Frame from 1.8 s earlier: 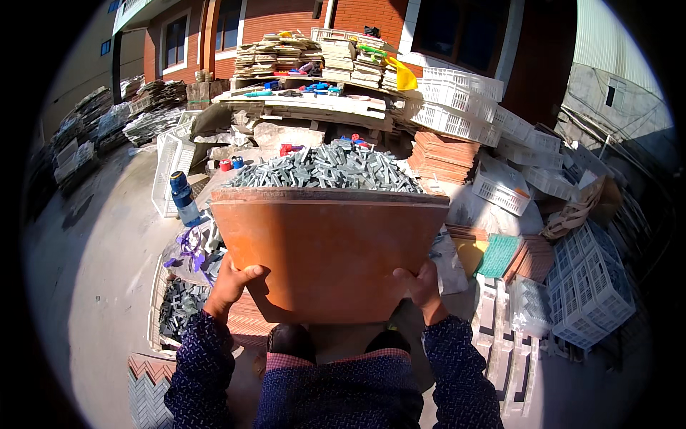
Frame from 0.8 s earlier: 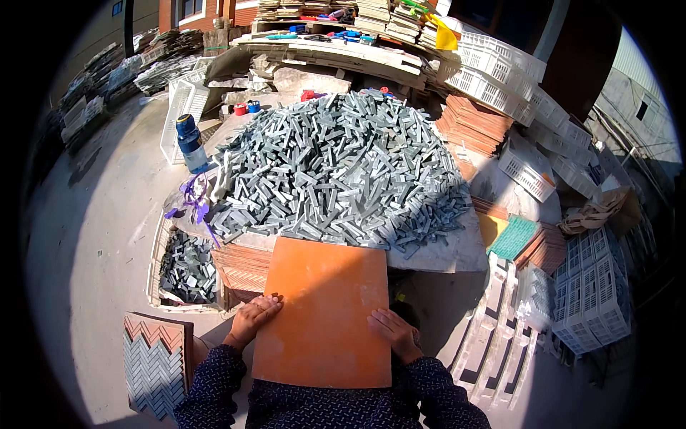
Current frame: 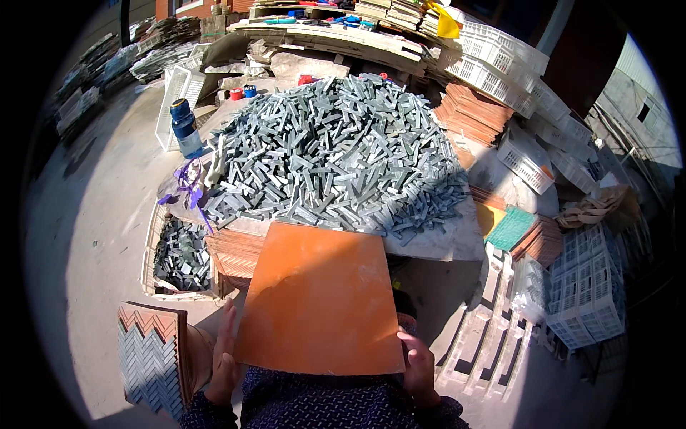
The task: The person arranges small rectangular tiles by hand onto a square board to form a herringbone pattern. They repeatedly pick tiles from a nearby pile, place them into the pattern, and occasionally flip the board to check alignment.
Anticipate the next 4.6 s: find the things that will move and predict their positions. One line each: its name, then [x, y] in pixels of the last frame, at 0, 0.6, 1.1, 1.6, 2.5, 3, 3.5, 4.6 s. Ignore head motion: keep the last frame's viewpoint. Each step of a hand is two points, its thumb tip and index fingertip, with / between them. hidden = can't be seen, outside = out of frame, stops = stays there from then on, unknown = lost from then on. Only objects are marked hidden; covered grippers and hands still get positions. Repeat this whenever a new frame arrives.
empty orange herringbone mold board: [322, 298] [344, 162] [363, 132] [398, 138] [399, 147] [400, 162] stops
left hand: [232, 352]/[232, 301] [279, 199]/[280, 190] [297, 136]/[302, 137] [248, 261]/[250, 240] [291, 286]/[284, 255] [294, 287]/[281, 253] [295, 297]/[289, 261] [306, 290]/[298, 252]
right hand: [416, 346]/[394, 329] [383, 222]/[393, 209] [413, 189]/[412, 179] [415, 186]/[414, 193] [410, 204]/[430, 193] [313, 297]/[317, 259] [313, 315]/[321, 276] [321, 305]/[332, 269]

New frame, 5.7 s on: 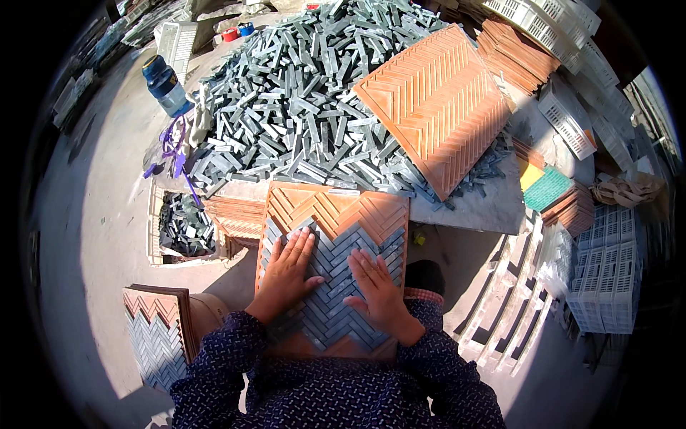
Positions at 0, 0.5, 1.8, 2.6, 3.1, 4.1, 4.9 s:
left hand: [323, 280]/[311, 235] [273, 278]/[255, 248] [318, 334]/[301, 295] [362, 357]/[379, 325] [356, 335]/[368, 296] [288, 308]/[271, 266] unknown
right hand: [346, 295]/[356, 256] [321, 321]/[322, 279] [365, 306]/[368, 281] [409, 314]/[411, 297] [392, 294]/[403, 268] [378, 275]/[374, 258] [369, 272]/[366, 263]

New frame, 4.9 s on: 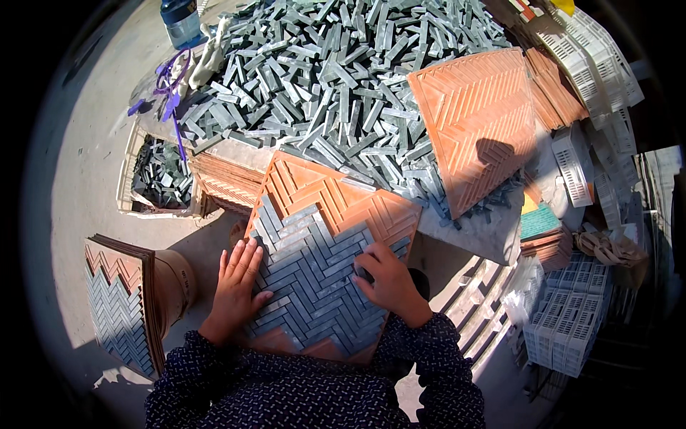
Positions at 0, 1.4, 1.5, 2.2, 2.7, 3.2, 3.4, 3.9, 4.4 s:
small gray rectangular tile: hidden hidden hidden hidden hidden hidden [364, 262] [388, 281] [400, 261]
right hand: [362, 275]/[362, 266] [364, 274]/[360, 264] [364, 276]/[359, 263] [361, 268]/[360, 261] [358, 267]/[358, 263] [364, 261]/[363, 252] [362, 264]/[362, 252] [401, 284]/[404, 275] [401, 269]/[398, 262]

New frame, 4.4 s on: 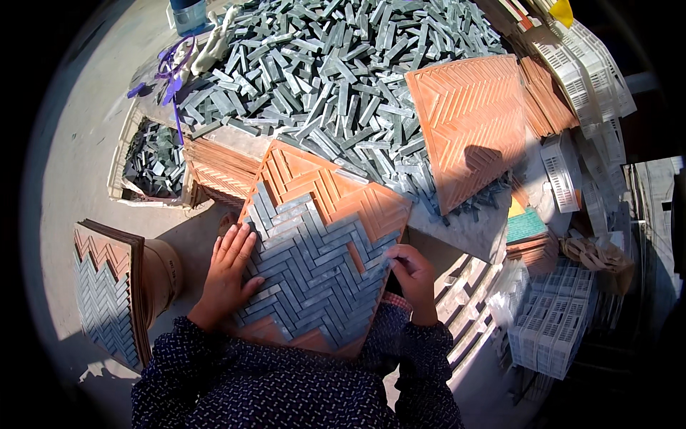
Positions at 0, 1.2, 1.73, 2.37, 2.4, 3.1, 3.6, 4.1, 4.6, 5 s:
small gray rectangular tile: [390, 253] [360, 259] hidden hidden hidden hidden hidden hidden hidden hidden
small gray rectangular tile: hidden hidden hidden hidden hidden hidden hidden [352, 204] [287, 300] hidden
left hand: [260, 281]/[254, 234] [257, 280]/[252, 234] [250, 270]/[238, 221] [258, 309]/[240, 261] [260, 310]/[242, 262] [288, 230]/[277, 180] [273, 295]/[268, 250] [222, 276]/[209, 240] [221, 282]/[219, 261] [219, 285]/[216, 267]
right hand: [391, 262]/[389, 254] [361, 257]/[361, 250] [385, 251]/[409, 220] [358, 284]/[384, 246] [362, 284]/[387, 246] [412, 280]/[420, 255] [371, 235]/[375, 216] [352, 211]/[355, 206] [293, 312]/[289, 300] [278, 330]/[273, 323]

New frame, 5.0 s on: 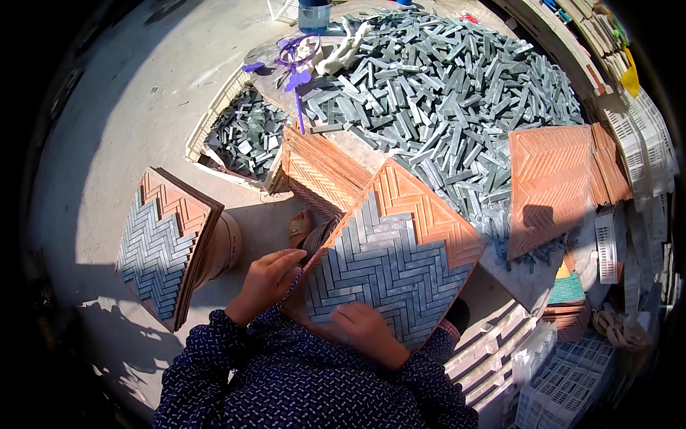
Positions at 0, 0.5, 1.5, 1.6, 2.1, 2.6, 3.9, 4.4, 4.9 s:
small dark gray rectangular tile: hidden hidden [420, 280] [395, 312] hidden hidden hidden hidden hidden
left hand: [299, 271]/[301, 254] [309, 295]/[320, 281] [306, 307]/[316, 300] [307, 307]/[316, 300] [314, 310]/[323, 303] [326, 323]/[337, 319] [336, 321]/[346, 316] [333, 320]/[344, 316] [373, 279]/[385, 275]
right hand: [339, 327]/[339, 319] [343, 318]/[346, 309] [428, 282]/[425, 278] [402, 315]/[399, 304] [371, 348]/[369, 338] [363, 345]/[365, 341] [411, 360]/[410, 355] [399, 358]/[404, 352] [461, 266]/[467, 262]

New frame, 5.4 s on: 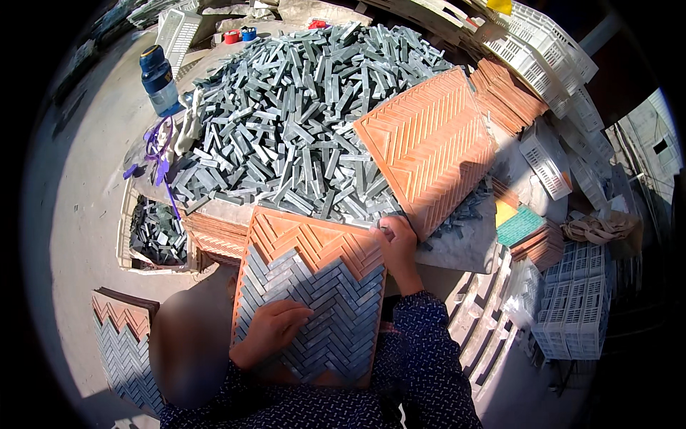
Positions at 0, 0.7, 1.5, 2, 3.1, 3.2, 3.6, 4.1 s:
small gray rectangular tile: hidden hidden hidden [322, 253] [296, 276] [293, 279] [296, 287] [297, 298]
left hand: [304, 319]/[309, 313] [298, 340]/[303, 333] [296, 343]/[299, 336] [297, 344]/[303, 334] [294, 279]/[285, 266] [296, 278]/[291, 270] [278, 274]/[286, 278] [280, 281]/[288, 280]
right hand: [373, 230]/[379, 224] [348, 265]/[349, 249] [366, 217]/[369, 213] [332, 258]/[333, 259] [313, 282]/[313, 282] [310, 284]/[310, 284] [307, 287]/[302, 282] [309, 295]/[300, 291]

